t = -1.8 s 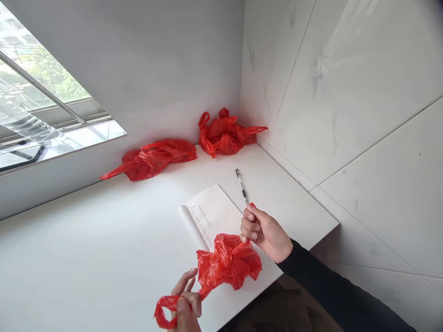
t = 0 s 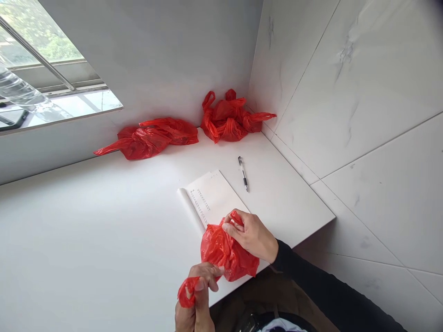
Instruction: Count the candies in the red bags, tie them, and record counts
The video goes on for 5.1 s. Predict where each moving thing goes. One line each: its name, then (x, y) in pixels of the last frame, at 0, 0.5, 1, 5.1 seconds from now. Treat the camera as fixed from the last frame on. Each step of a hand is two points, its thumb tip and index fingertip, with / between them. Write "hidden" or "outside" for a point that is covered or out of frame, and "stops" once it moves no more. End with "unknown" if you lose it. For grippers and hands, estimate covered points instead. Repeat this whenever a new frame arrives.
red plastic bag: (175, 131) (175, 131) (175, 131) (178, 230)
right hand: (225, 225)/(228, 229) (249, 201)/(249, 224) (238, 235)/(227, 236) (196, 220)/(194, 215)

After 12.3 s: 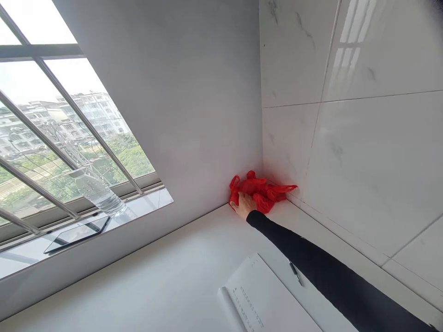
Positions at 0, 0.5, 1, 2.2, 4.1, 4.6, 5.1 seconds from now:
red plastic bag: (239, 196) (244, 244) outside outside outside outside outside
right hand: (233, 200)/(235, 197) (249, 236)/(247, 235) outside outside unknown

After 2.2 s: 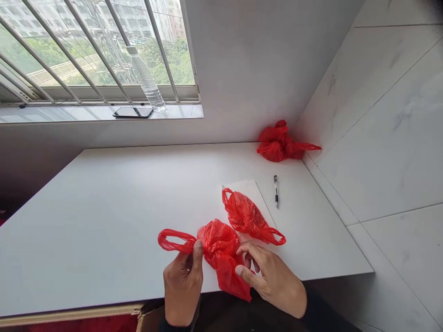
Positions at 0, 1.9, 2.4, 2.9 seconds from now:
red plastic bag: (220, 251) outside hidden hidden
red plastic bag: (246, 216) (246, 216) (244, 214) (239, 231)

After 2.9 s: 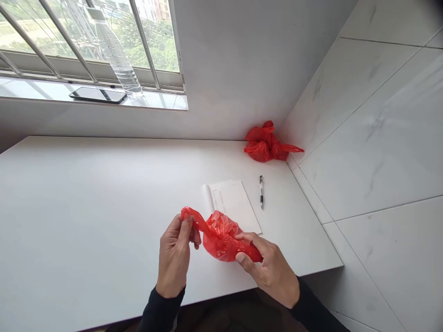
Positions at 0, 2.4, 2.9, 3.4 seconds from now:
red plastic bag: (258, 150) (258, 150) (247, 146) (226, 226)
right hand: (239, 253)/(236, 241) (254, 164)/(254, 160) (249, 148)/(251, 146) (232, 249)/(227, 234)

